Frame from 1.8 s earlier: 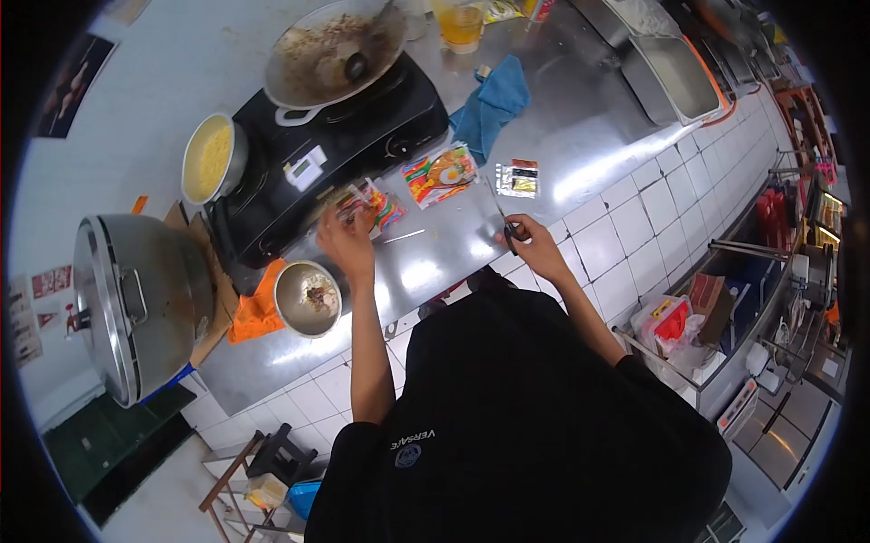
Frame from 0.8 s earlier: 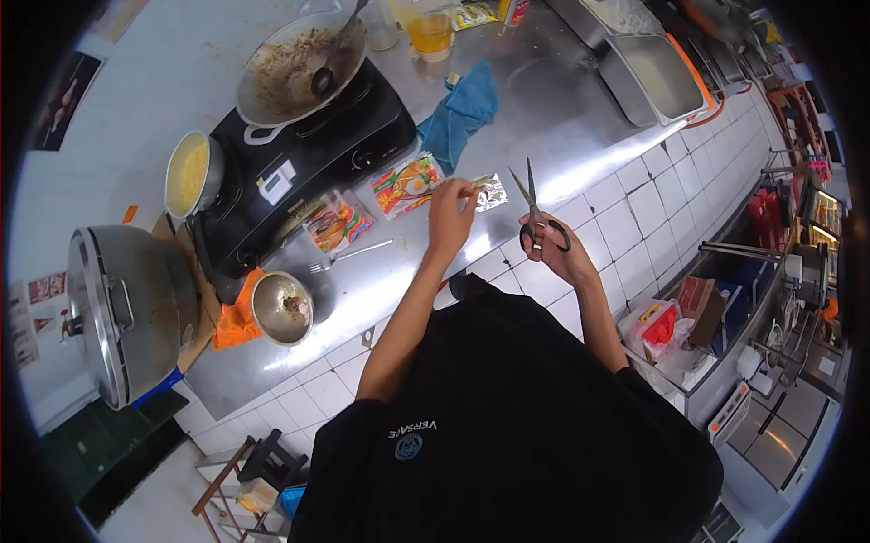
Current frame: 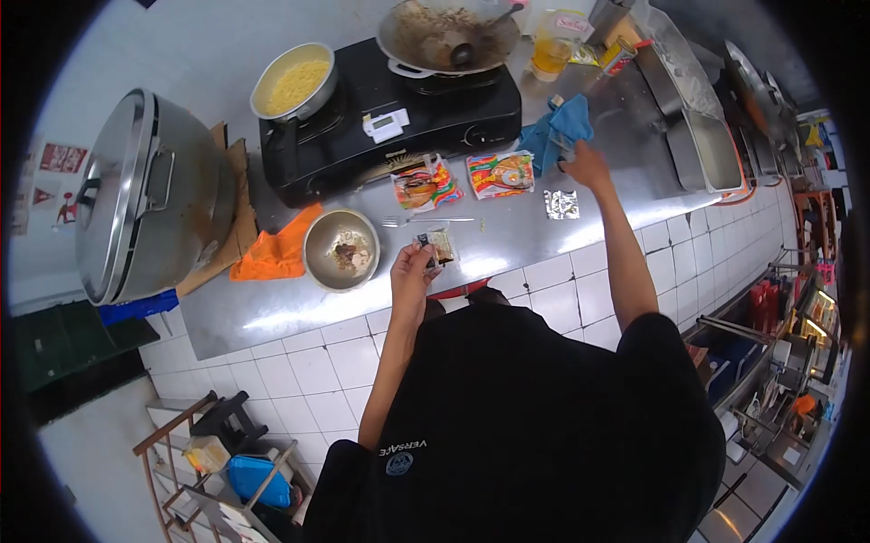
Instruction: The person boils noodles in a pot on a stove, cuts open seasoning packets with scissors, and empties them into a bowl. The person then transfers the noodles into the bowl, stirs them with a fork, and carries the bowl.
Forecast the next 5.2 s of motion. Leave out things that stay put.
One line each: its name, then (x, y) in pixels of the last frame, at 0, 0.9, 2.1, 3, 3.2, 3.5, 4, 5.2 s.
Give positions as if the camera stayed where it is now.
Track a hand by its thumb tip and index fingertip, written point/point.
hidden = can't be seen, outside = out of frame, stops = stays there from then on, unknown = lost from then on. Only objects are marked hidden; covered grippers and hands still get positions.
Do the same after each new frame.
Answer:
black-handled scissors: (565, 151) (366, 274) (352, 275) (351, 277) (353, 275) (353, 273) (354, 273) (349, 260)
clear oil and sauce sachet: (435, 248) (325, 266) (320, 265) (323, 269) (325, 268) (327, 268) (327, 272) (321, 260)
left hand: (426, 248)/(423, 249) (325, 265)/(323, 259) (322, 264)/(311, 256) (331, 273)/(321, 257) (334, 274)/(325, 259) (337, 275)/(327, 260) (339, 281)/(338, 266) (320, 264)/(314, 254)
right hand: (563, 162)/(576, 148) (368, 292)/(369, 280) (355, 287)/(359, 284) (351, 289)/(362, 287) (351, 286)/(364, 286) (350, 281)/(365, 285) (350, 283)/(365, 283) (352, 285)/(373, 271)

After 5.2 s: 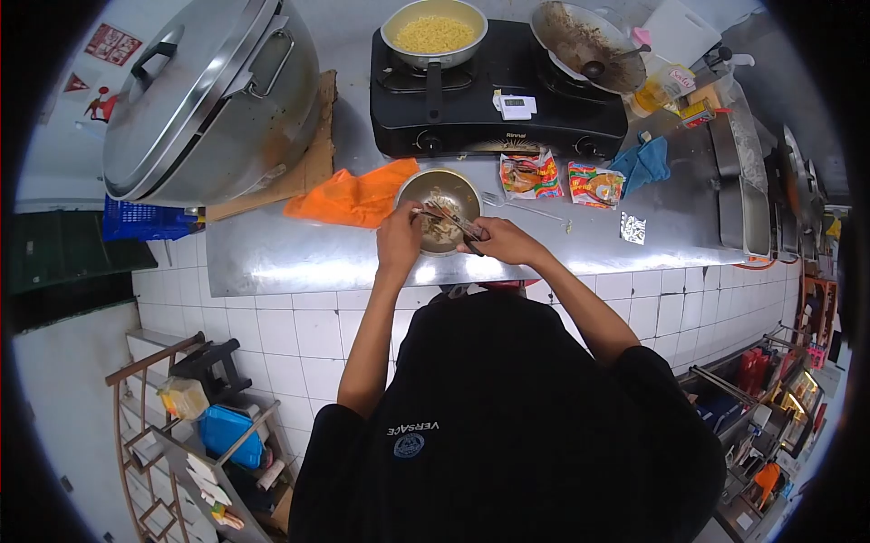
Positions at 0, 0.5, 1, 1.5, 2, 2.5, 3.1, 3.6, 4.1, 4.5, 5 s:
black-handled scissors: (459, 224) (457, 229) (457, 230) (457, 229) (460, 228) (469, 225) (488, 225) (580, 220) (633, 235) (668, 241) (683, 251)
clear oil and sauce sachet: (430, 216) (440, 220) (436, 222) (438, 221) (441, 221) (445, 216) (433, 216) (517, 177) (527, 176) stops
left hand: (422, 220)/(417, 208) (435, 214)/(430, 211) (433, 226)/(429, 219) (432, 230)/(430, 222) (438, 226)/(432, 220) (444, 216)/(436, 225) (427, 214)/(421, 220) (519, 183)/(517, 174) (548, 194)/(537, 159) (610, 212)/(608, 188) (628, 231)/(626, 218)
right hand: (460, 249)/(478, 242) (464, 254)/(475, 230) (463, 253)/(473, 230) (462, 252)/(473, 231) (466, 251)/(477, 228) (474, 252)/(487, 226) (500, 252)/(510, 226) (584, 226)/(579, 230) (636, 239)/(629, 245) (672, 247)/(663, 252) (689, 260)/(679, 264)

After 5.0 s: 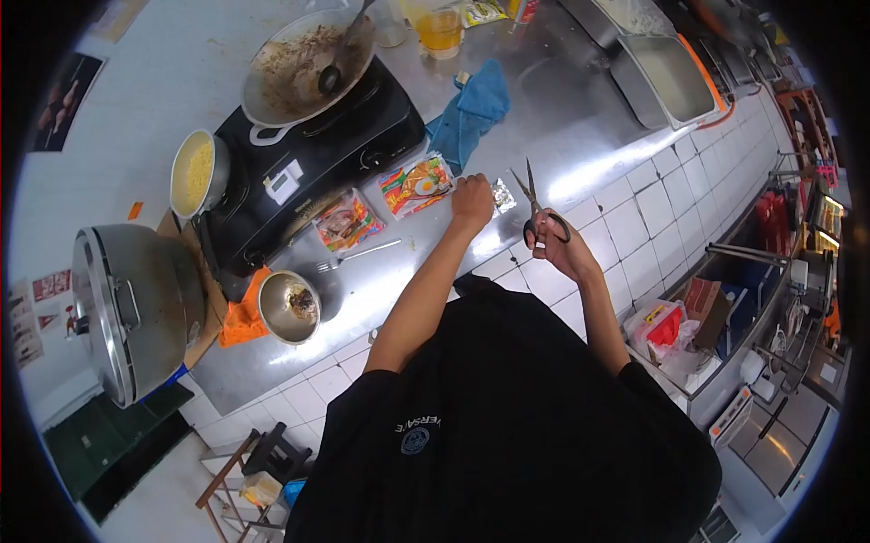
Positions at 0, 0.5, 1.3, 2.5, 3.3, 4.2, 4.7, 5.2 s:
black-handled scissors: (536, 208) (438, 242) (293, 334) (284, 324) (289, 317) (294, 319) stops
silver foil seasoning sachet: (499, 198) (368, 248) (265, 320) (282, 311) (276, 316) (278, 314) stops
left hand: (489, 201)/(481, 187) (368, 248)/(377, 254) (261, 325)/(267, 326) (273, 316)/(288, 322) (269, 323)/(268, 321) stops
right hand: (548, 216)/(541, 225) (447, 252)/(451, 252) (292, 343)/(306, 331) (279, 336)/(297, 318) (291, 334)/(303, 309) (295, 338)/(308, 307) (299, 336)/(310, 305) (302, 333)/(310, 303)

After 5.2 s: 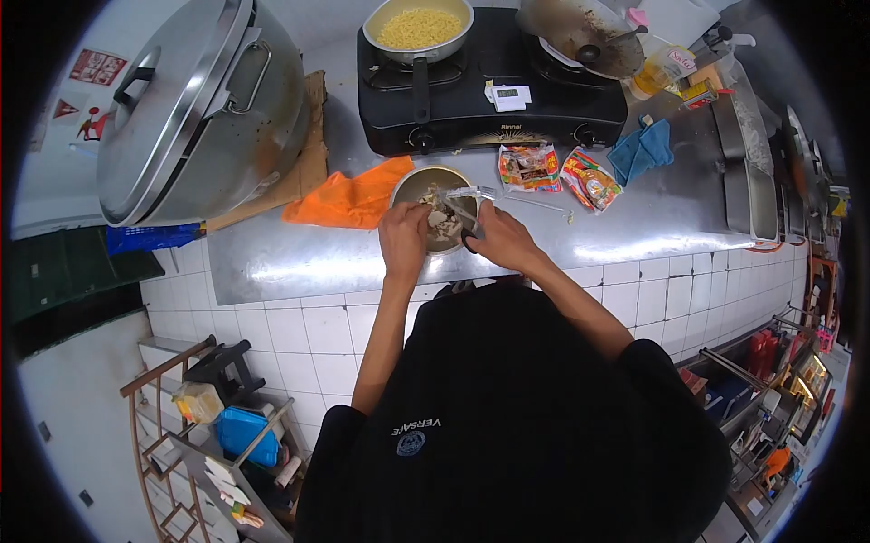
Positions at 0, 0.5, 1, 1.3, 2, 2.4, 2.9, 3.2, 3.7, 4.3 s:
black-handled scissors: (470, 223) (475, 219) (480, 219) (483, 219) (484, 211) (482, 215) (497, 219) (547, 228) (632, 206) (644, 198)
silver foil seasoning sachet: (446, 200) (446, 198) (444, 196) (444, 201) (441, 211) (440, 214) (443, 209) (422, 210) (527, 164) (547, 165)
left hand: (425, 214)/(427, 207) (426, 219)/(427, 212) (429, 219)/(430, 212) (430, 223)/(433, 213) (440, 221)/(438, 214) (439, 223)/(435, 220) (446, 214)/(440, 210) (431, 209)/(425, 207) (535, 165)/(528, 163) (567, 182)/(552, 171)
right hand: (466, 241)/(487, 216) (477, 239)/(492, 213) (486, 243)/(498, 215) (495, 243)/(505, 216) (506, 234)/(512, 206) (512, 238)/(514, 213) (518, 238)/(526, 217) (570, 236)/(572, 230) (646, 214)/(650, 215) (653, 217)/(666, 209)

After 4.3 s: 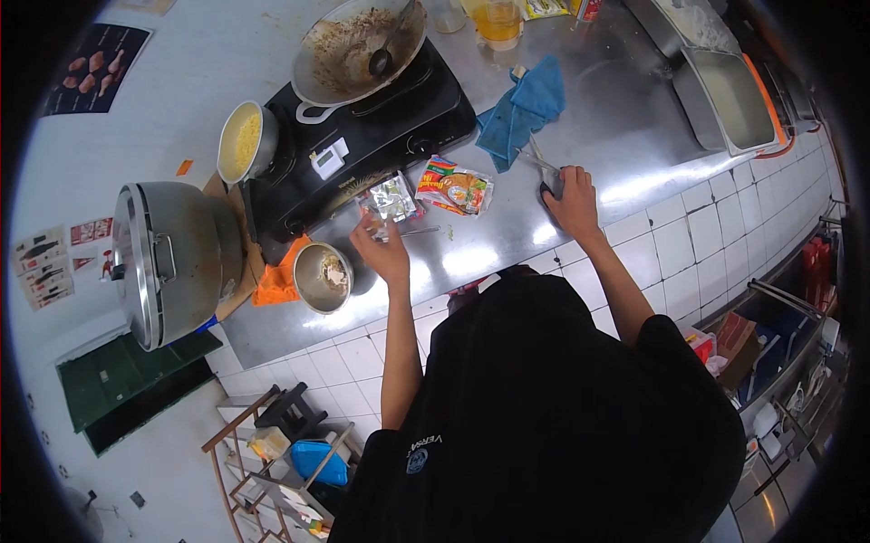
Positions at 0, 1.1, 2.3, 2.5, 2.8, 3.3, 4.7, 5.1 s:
black-handled scissors: (544, 168) (565, 196) stops
metal fork: (411, 232) (396, 236) (244, 187) (254, 217) (251, 227) (256, 232) (323, 269) (266, 279)
saucepan with black handle: (246, 143) (246, 143) (249, 196) (253, 215) (248, 229) (257, 257) (273, 303) (273, 299)
cooked yellow noodles: (245, 144) (245, 144) (248, 204) (260, 220) (258, 241) (262, 264) (289, 298) (283, 303)
left hand: (392, 220)/(373, 217) (274, 281)/(274, 282) (252, 286)/(263, 292) (258, 305)/(269, 311) (257, 319)/(268, 326) (273, 344)/(285, 349) (311, 363)/(323, 361) (312, 363)/(324, 362)
right hand: (549, 193)/(563, 175) (408, 241)/(407, 234) (232, 195)/(233, 187) (242, 228)/(244, 217) (240, 238)/(245, 237) (244, 248)/(245, 239) (316, 275)/(318, 269) (258, 283)/(262, 277)

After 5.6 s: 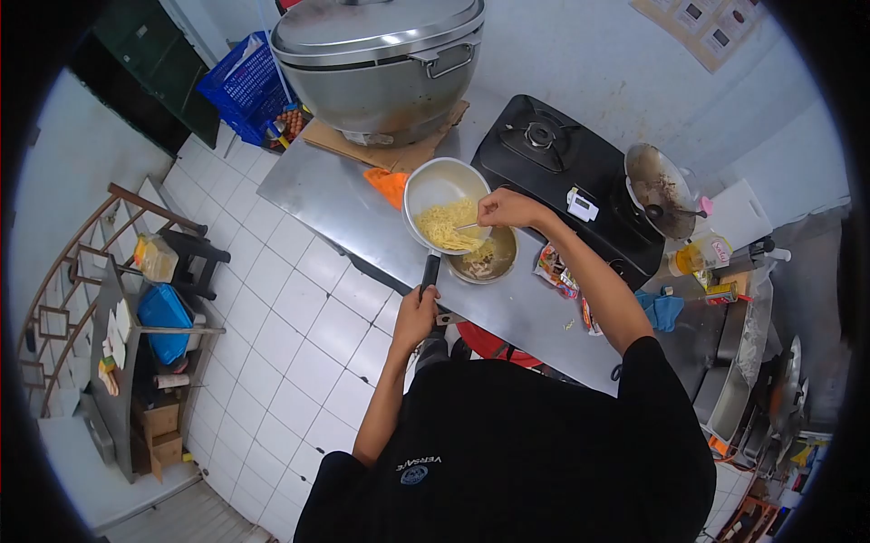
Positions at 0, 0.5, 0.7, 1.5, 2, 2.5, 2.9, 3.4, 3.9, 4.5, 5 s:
metal fork: (468, 225) (501, 215) (522, 241) (478, 224) (494, 217) (525, 238) (497, 188) (493, 219) (519, 231) (496, 187) (484, 226)
saucepan with black handle: (447, 205) (444, 198) (445, 197) (451, 201) (451, 193) (457, 191) (457, 195) (456, 194) (451, 187) (445, 192) (453, 195)
cooked yellow noodles: (450, 227) (456, 212) (459, 216) (456, 225) (464, 218) (471, 220) (471, 220) (469, 228) (481, 233) (473, 234) (472, 245)
left hand: (432, 286)/(438, 300) (427, 279)/(434, 291) (427, 281)/(433, 292) (434, 282)/(440, 297) (432, 271)/(437, 285) (434, 270)/(440, 283) (433, 276)/(438, 288) (435, 272)/(440, 285) (432, 267)/(437, 278) (426, 276)/(433, 287) (432, 276)/(437, 290)
right hand: (482, 222)/(487, 224) (526, 219)/(526, 222) (548, 241)/(548, 239) (493, 221)/(495, 222) (515, 217)/(515, 222) (548, 242)/(548, 241) (521, 196)/(525, 194) (509, 217)/(512, 220) (538, 234)/(537, 237) (524, 194)/(527, 192) (499, 225)/(502, 226)

